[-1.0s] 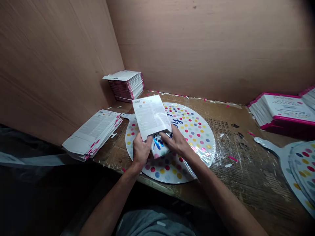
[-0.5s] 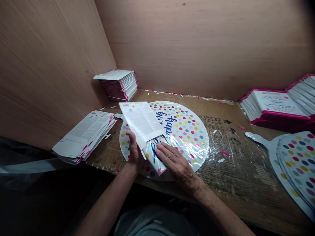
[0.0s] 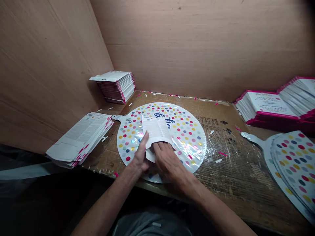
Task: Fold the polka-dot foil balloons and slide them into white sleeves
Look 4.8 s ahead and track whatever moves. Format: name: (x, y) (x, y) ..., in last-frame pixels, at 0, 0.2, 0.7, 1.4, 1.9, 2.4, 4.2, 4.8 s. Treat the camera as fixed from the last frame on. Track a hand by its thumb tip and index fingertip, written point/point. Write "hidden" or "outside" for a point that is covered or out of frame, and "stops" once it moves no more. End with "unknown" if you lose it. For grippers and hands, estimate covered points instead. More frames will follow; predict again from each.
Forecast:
white paper sleeve: (157, 134) (161, 146) (173, 164) (178, 163) (173, 163) (180, 164) (107, 71) (110, 74)
round polka-dot birthday foil balloon: (166, 131) (166, 131) (166, 131) (166, 131) (166, 131) (166, 131) (166, 131) (154, 132)
left hand: (147, 131)/(160, 136) (150, 139)/(146, 143) (173, 157)/(175, 149) (178, 159)/(179, 151) (169, 198)/(169, 191) (167, 176)/(161, 165) (106, 77)/(106, 82) (127, 145)/(126, 150)
right hand: (157, 154)/(152, 146) (168, 180)/(162, 169) (178, 180)/(174, 178) (191, 221)/(198, 212) (184, 192)/(182, 191) (189, 199)/(184, 191) (137, 159)/(139, 166) (119, 132)/(118, 132)

